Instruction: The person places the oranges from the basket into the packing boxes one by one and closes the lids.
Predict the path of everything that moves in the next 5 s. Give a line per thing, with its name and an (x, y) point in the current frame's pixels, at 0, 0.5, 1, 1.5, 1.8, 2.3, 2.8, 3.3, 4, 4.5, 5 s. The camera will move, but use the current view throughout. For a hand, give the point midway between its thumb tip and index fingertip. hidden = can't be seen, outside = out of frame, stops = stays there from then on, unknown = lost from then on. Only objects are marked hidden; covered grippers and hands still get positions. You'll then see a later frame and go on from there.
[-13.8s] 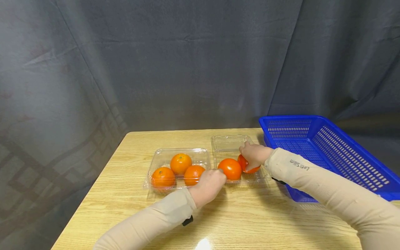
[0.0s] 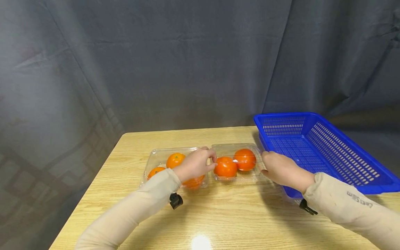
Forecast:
left hand: (218, 166) (218, 170) (219, 175) (219, 179) (218, 180) (217, 181) stops

